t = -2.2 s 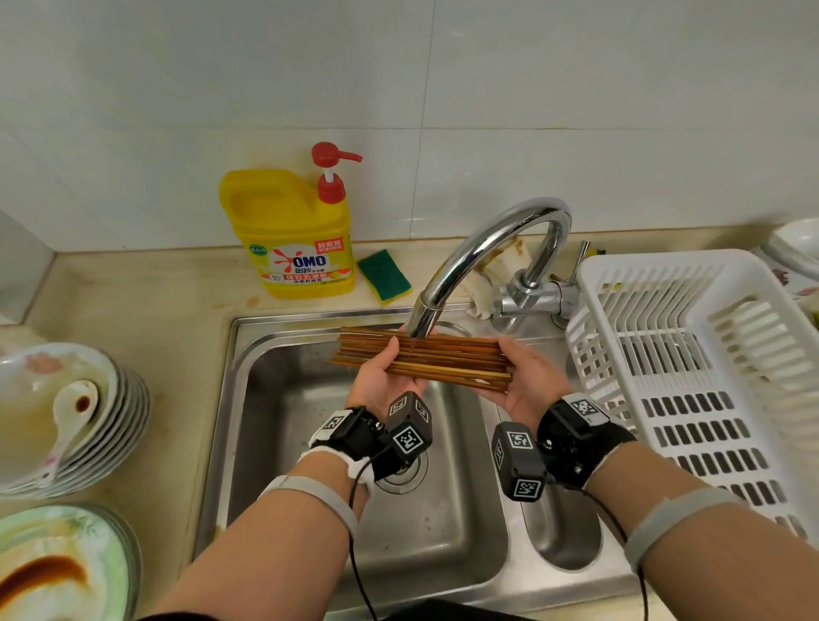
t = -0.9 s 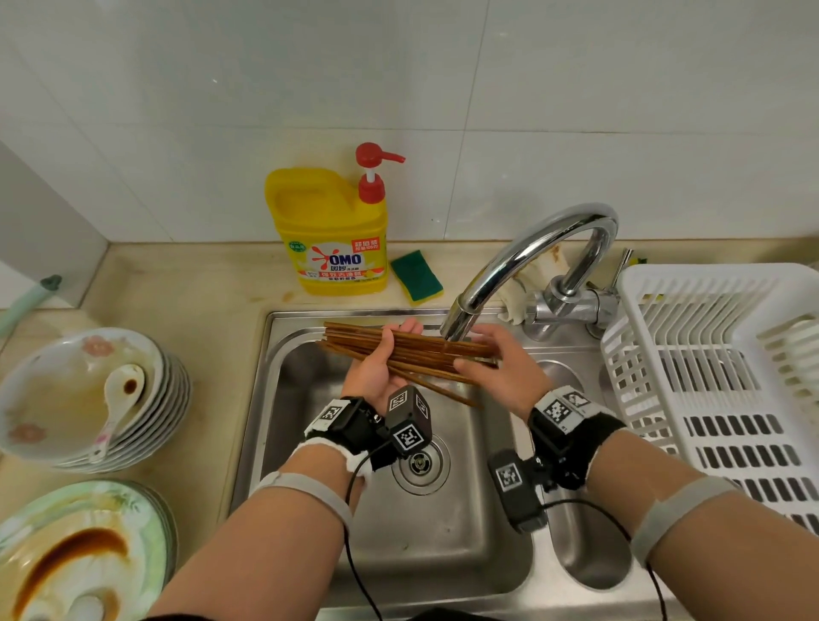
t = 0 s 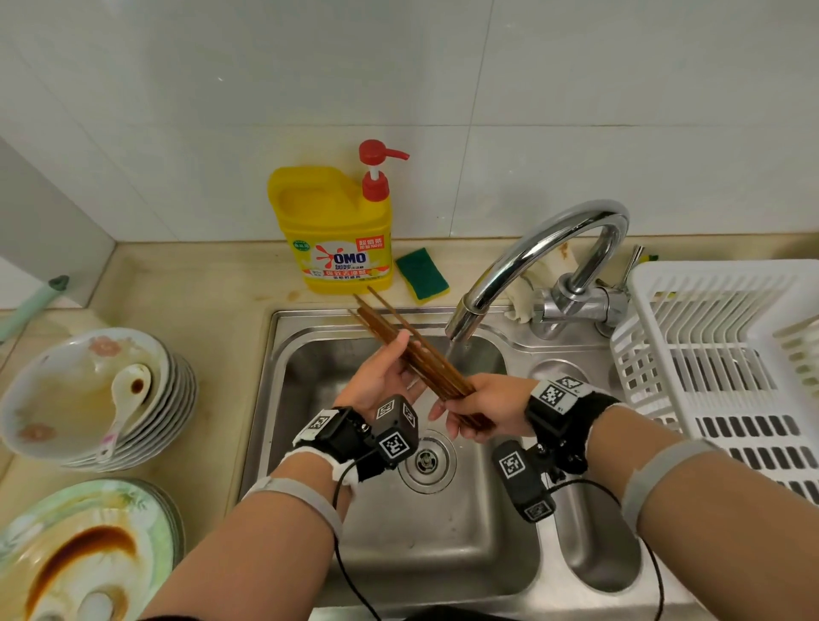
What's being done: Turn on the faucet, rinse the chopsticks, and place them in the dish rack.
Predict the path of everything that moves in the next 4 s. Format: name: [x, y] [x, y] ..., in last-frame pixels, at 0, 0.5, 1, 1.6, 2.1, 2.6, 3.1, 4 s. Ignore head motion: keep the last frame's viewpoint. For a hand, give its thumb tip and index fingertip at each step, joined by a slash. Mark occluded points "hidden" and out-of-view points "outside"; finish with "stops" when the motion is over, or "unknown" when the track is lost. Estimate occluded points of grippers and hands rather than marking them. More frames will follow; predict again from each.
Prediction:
bundle of brown wooden chopsticks: [420, 360] [429, 370] [422, 350] [426, 344] [449, 349] [471, 361] [453, 357] [387, 350]
left hand: [412, 332]/[422, 344] [417, 342]/[433, 330] [411, 325]/[430, 326] [416, 334]/[422, 317] [449, 340]/[462, 333] [472, 354]/[483, 355] [456, 345]/[464, 351] [382, 334]/[390, 340]
right hand: [446, 406]/[436, 418] [455, 416]/[437, 429] [480, 359]/[467, 352] [484, 356]/[473, 343] [519, 353]/[515, 355] [544, 364]/[539, 372] [516, 353]/[516, 365] [468, 354]/[451, 355]

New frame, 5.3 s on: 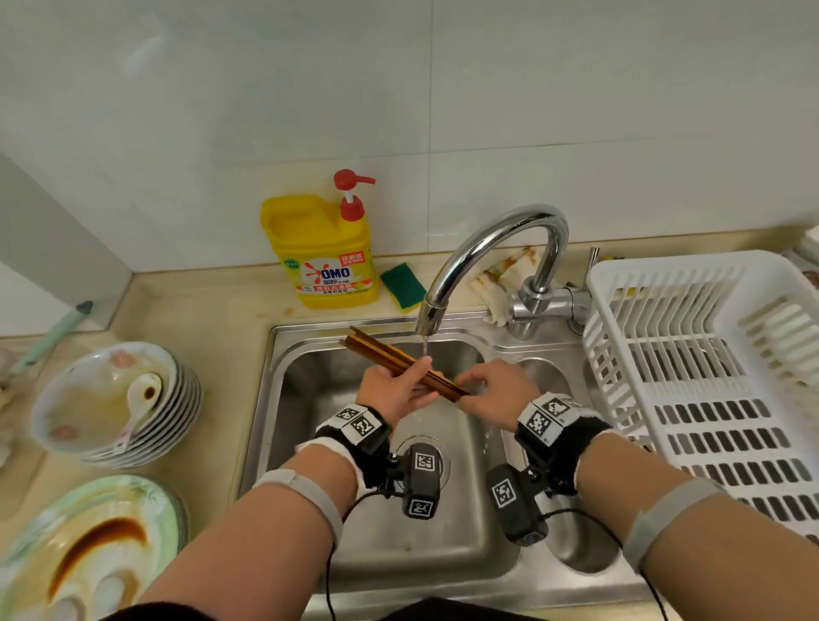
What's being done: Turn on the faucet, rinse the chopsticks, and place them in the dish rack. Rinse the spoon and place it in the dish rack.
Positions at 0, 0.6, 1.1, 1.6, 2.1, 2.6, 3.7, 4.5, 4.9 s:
bundle of brown wooden chopsticks: [407, 366] [369, 365] [466, 297] [659, 310] [628, 413] [594, 410] hidden hidden hidden
small metal spoon: [109, 595] hidden hidden hidden hidden hidden hidden [158, 592] [184, 485]
left hand: [429, 362]/[429, 372] [392, 375]/[357, 394] [500, 320]/[456, 336] [764, 321]/[722, 322] [647, 406]/[630, 346] [657, 421]/[623, 356] [303, 496]/[289, 478] outside [12, 547]/[26, 523]
right hand: [454, 401]/[449, 390] [350, 424]/[369, 394] [451, 371]/[458, 333] [677, 367]/[676, 384] [652, 437]/[687, 459] [640, 429]/[630, 405] [426, 445]/[394, 408] outside [215, 511]/[180, 516]

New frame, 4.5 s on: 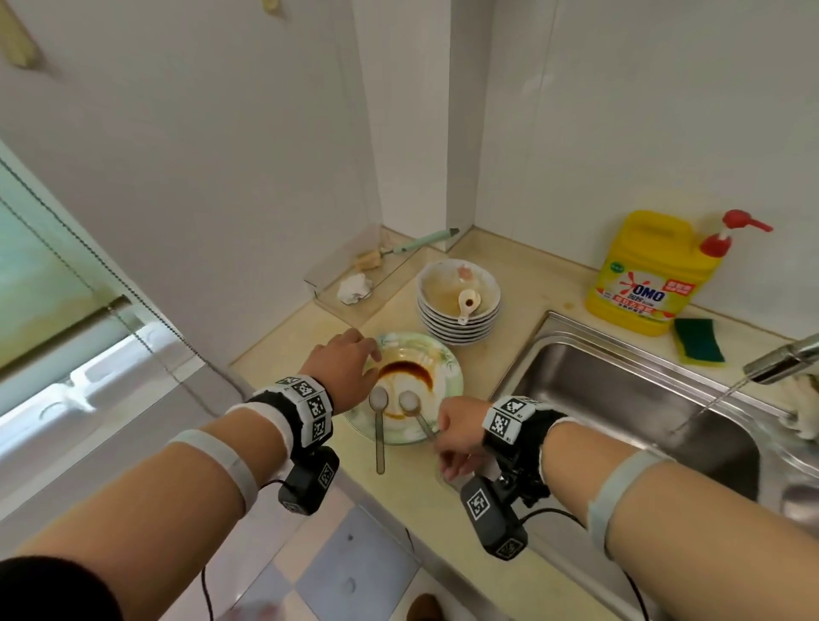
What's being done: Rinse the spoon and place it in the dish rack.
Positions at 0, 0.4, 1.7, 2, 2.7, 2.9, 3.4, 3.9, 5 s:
small metal spoon: [424, 425] [478, 374] [740, 418] [740, 423] [756, 422] [760, 426] [703, 406] [684, 401] [747, 422]
left hand: [377, 368]/[379, 358] [428, 333]/[431, 326] [671, 404]/[668, 386] [678, 402]/[679, 396] [710, 409]/[700, 412] [704, 412]/[709, 411] [658, 389]/[663, 393] [642, 387]/[642, 386] [688, 405]/[692, 401]
right hand: [439, 448]/[444, 457] [512, 396]/[492, 383] [800, 444]/[773, 429] [791, 442]/[766, 425] [795, 426]/[778, 421] [770, 426]/[765, 423] [728, 407]/[718, 406] [706, 402]/[696, 405] [763, 423]/[751, 416]

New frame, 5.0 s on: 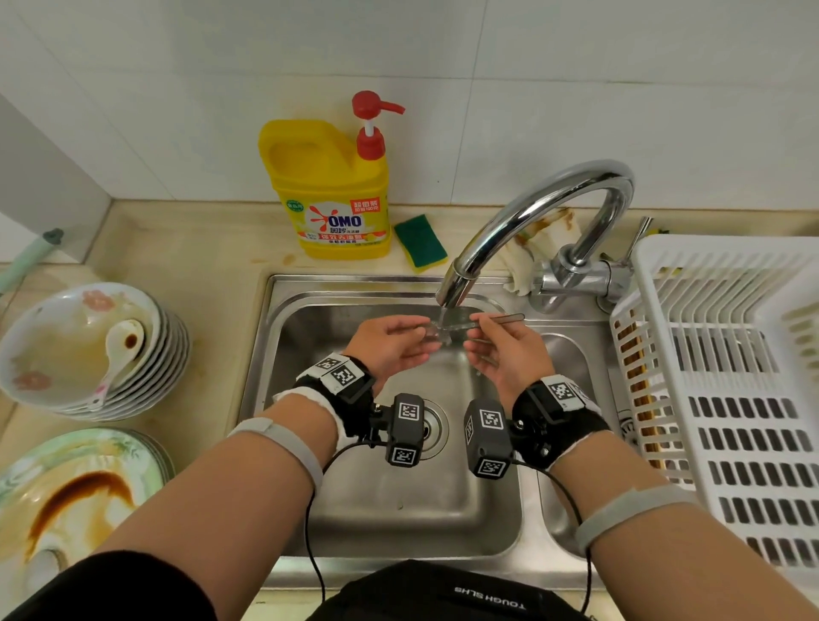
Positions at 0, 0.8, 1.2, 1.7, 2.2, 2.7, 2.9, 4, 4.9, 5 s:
small metal spoon: [471, 325] [477, 326] [434, 332] [407, 328] [407, 325] [464, 319] [465, 321] [403, 327] [472, 331] [460, 337]
left hand: [422, 333]/[428, 322] [431, 327]/[435, 318] [389, 323]/[395, 320] [363, 315]/[368, 316] [357, 320]/[370, 320] [415, 326]/[423, 318] [423, 330]/[427, 320] [354, 324]/[358, 322] [418, 339]/[424, 326] [408, 339]/[415, 328]
right hand: [482, 320]/[471, 318] [457, 331]/[457, 328] [472, 335]/[461, 330] [443, 328]/[440, 328] [443, 321]/[439, 321] [508, 307]/[502, 310] [508, 307]/[500, 312] [457, 317]/[437, 320] [518, 326]/[505, 312] [507, 338]/[491, 327]

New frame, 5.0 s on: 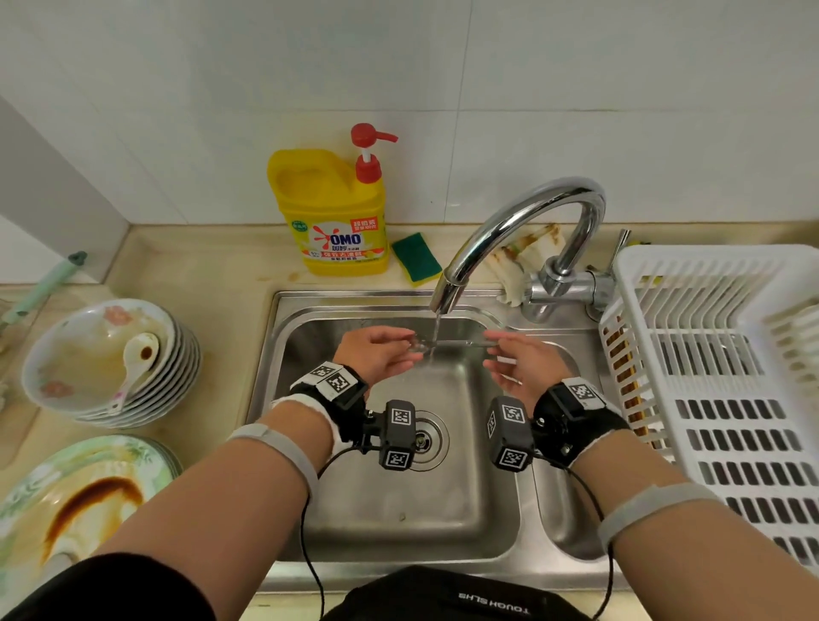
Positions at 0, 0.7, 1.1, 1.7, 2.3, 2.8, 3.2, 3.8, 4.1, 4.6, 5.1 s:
small metal spoon: [454, 343] [428, 392] [549, 404] [741, 420] [669, 393] [683, 395] hidden hidden hidden hidden hidden
small metal spoon: [56, 567] [56, 567] [56, 567] [56, 567] [56, 567] [56, 567] [56, 567] [56, 567] [56, 567] [146, 497] [402, 375]
left hand: [406, 347]/[412, 336] [393, 350]/[400, 334] [453, 386]/[462, 395] [686, 398]/[674, 335] [675, 400]/[650, 335] [676, 399]/[651, 334] [540, 400]/[534, 363] outside outside [9, 614]/[13, 568] [322, 425]/[324, 381]
right hand: [499, 344]/[484, 334] [426, 389]/[426, 389] [547, 383]/[547, 388] [728, 408]/[736, 418] [656, 376]/[663, 389] [686, 349]/[689, 364] [625, 332]/[627, 351] [211, 620]/[210, 606] outside [137, 569]/[118, 594] [452, 383]/[430, 393]

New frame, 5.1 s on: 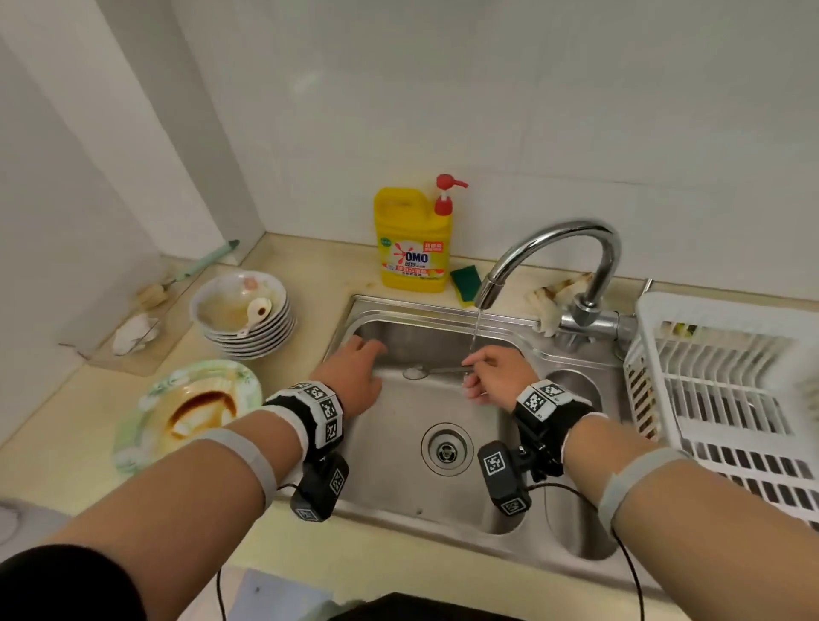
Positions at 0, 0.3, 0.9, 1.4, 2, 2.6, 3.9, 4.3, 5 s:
small metal spoon: [442, 370] [485, 361] [488, 347] [492, 349] [505, 347] [505, 350] [461, 344] [441, 341] [482, 340]
left hand: [376, 379]/[383, 350] [420, 365]/[425, 335] [447, 356]/[453, 335] [458, 349]/[463, 349] [460, 349]/[472, 340] [466, 347]/[470, 350] [425, 324]/[431, 326] [405, 319]/[411, 321] [440, 330]/[449, 330]
right hand: [481, 366]/[463, 370] [517, 359]/[506, 358] [514, 334]/[508, 334] [513, 337]/[502, 336] [529, 335]/[518, 334] [526, 334]/[516, 333] [489, 342]/[483, 340] [462, 338]/[460, 339] [515, 329]/[505, 327]

